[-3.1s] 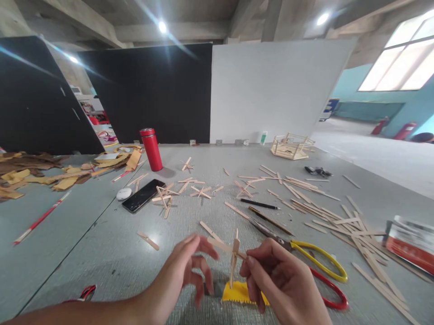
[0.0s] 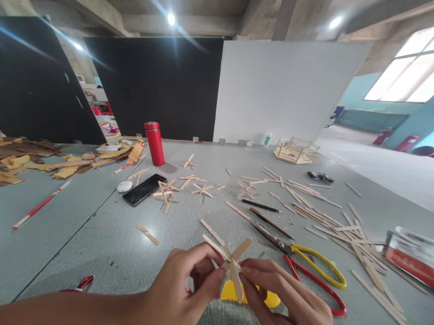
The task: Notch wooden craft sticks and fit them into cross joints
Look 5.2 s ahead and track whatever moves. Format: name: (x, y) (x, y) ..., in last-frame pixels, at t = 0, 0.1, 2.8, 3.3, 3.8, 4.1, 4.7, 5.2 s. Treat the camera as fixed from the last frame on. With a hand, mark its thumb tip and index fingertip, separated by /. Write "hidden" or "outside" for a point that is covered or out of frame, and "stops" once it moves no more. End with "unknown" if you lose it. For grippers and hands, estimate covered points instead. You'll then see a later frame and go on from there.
wooden craft stick cross joint: (231, 260) (229, 258) (199, 192) (199, 201) (222, 226) (231, 249) (216, 232) (213, 231)
left hand: (228, 273)/(229, 277) (223, 268)/(227, 272) (188, 216)/(200, 217) (191, 209)/(200, 213) (205, 225)/(215, 230) (213, 248)/(224, 250) (219, 255)/(221, 224) (221, 242)/(224, 225)

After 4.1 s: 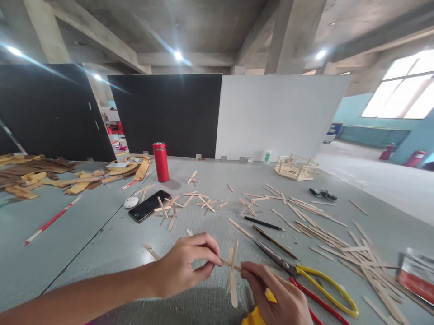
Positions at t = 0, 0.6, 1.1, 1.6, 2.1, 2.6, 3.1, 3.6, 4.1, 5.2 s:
wooden craft stick cross joint: (232, 266) (217, 248) (215, 247) (214, 238) (213, 245) (218, 234) (223, 217) stops
wooden craft stick cross joint: (163, 209) (163, 209) (163, 209) (163, 209) (163, 209) (164, 207) (192, 210) (214, 236) (210, 238) (184, 213)
wooden craft stick cross joint: hidden hidden hidden hidden hidden hidden hidden (177, 198) (177, 198) (185, 194)
left hand: (215, 265)/(225, 267) (221, 273)/(222, 240) (222, 259)/(225, 241) (216, 250)/(220, 234) (212, 253)/(220, 232) (168, 205)/(165, 199) (194, 210)/(190, 219) (216, 242)/(213, 251) (207, 240)/(208, 247) (182, 190)/(182, 190)
right hand: (248, 273)/(240, 265) (231, 251)/(225, 251) (227, 257)/(218, 254) (224, 244)/(213, 242) (226, 250)/(216, 250) (228, 239)/(228, 242) (230, 246)/(225, 223) unknown

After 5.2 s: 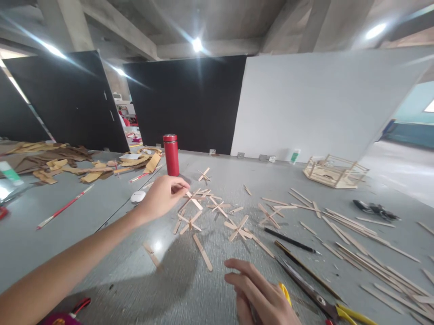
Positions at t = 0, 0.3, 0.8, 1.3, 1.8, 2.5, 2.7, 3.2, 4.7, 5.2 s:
wooden craft stick cross joint: (238, 229) (238, 229) (238, 229) (238, 229) (227, 255) (229, 258) (229, 258) (227, 251) (197, 208) (197, 208)
wooden craft stick cross joint: (193, 197) (221, 226) (219, 222) (186, 197) (178, 194) stops
left hand: (190, 190)/(191, 190) (212, 213)/(217, 217) (208, 211)/(212, 214) (193, 197)/(199, 192) (237, 273)/(244, 229) (237, 287)/(239, 218) (240, 287)/(238, 217) (231, 258)/(234, 229) unknown
right hand: (246, 290)/(224, 279) (250, 284)/(233, 261) (248, 289)/(229, 267) (245, 240)/(238, 231) (250, 269)/(237, 264) (249, 268)/(238, 264) (250, 268)/(240, 265) (243, 263)/(233, 256) (219, 211)/(219, 202) (215, 208)/(216, 219)

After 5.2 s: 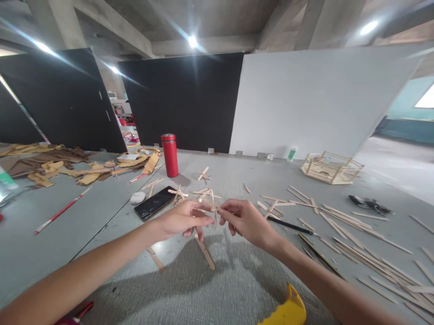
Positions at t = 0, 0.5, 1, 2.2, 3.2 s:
wooden craft stick cross joint: (214, 209) (214, 217) (214, 221) (217, 217) (217, 217)
wooden craft stick cross joint: (269, 209) (269, 209) (269, 209) (272, 215) (259, 211)
left hand: (216, 220)/(217, 215) (213, 225)/(212, 219) (209, 232)/(211, 221) unknown
right hand: (217, 208)/(217, 219) (214, 220)/(215, 219) (216, 227)/(218, 221) (260, 212)/(258, 206) (256, 194)/(257, 188)

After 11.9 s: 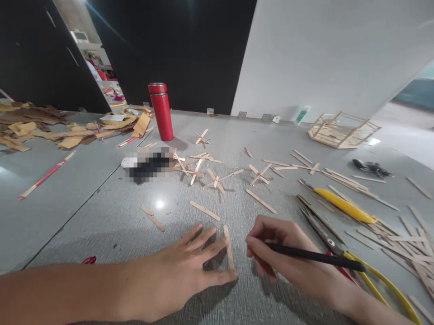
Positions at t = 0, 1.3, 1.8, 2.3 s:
black pencil: (313, 256) (281, 251) (281, 249) (278, 246)
flat wooden craft stick: (229, 250) (233, 260) stops
left hand: (181, 287)/(239, 275) (190, 287)/(238, 277) (193, 287)/(239, 277) (187, 291)/(238, 277)
right hand: (243, 238)/(252, 251) (234, 236)/(256, 255) stops

